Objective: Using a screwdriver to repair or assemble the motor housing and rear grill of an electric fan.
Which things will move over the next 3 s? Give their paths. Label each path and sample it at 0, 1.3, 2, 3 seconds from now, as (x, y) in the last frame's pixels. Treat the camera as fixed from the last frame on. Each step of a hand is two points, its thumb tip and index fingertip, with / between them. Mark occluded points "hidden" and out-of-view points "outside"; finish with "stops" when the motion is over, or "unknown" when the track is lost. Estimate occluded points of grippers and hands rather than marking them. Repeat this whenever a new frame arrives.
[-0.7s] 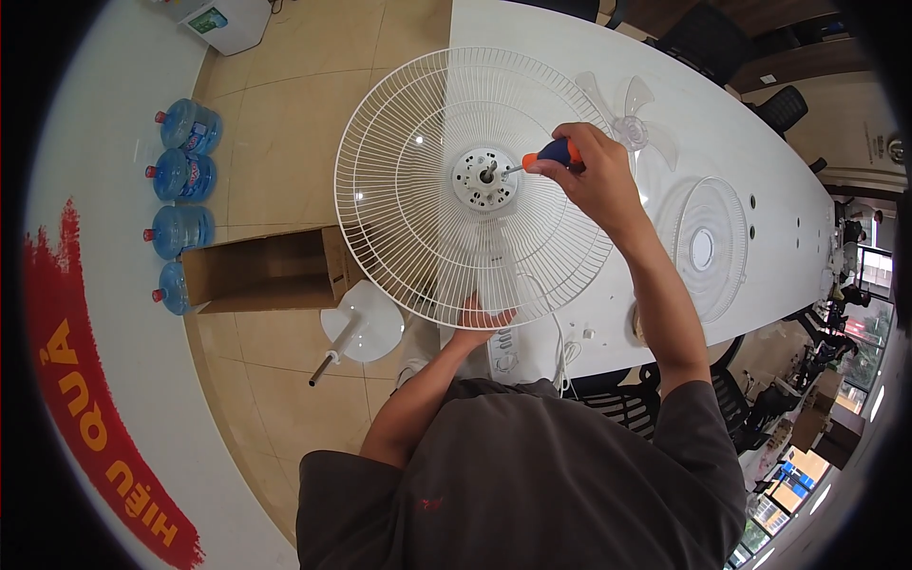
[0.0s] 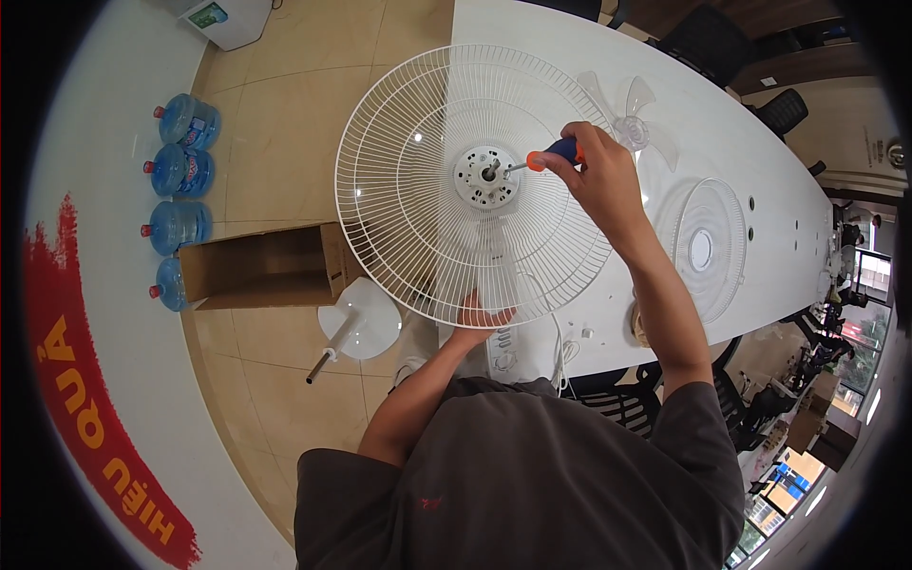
orange and blue screwdriver: (546, 157) (557, 186) (550, 177) (544, 170)
right hand: (535, 160)/(567, 139) (565, 210)/(579, 202) (563, 193)/(573, 178) (550, 183)/(565, 166)

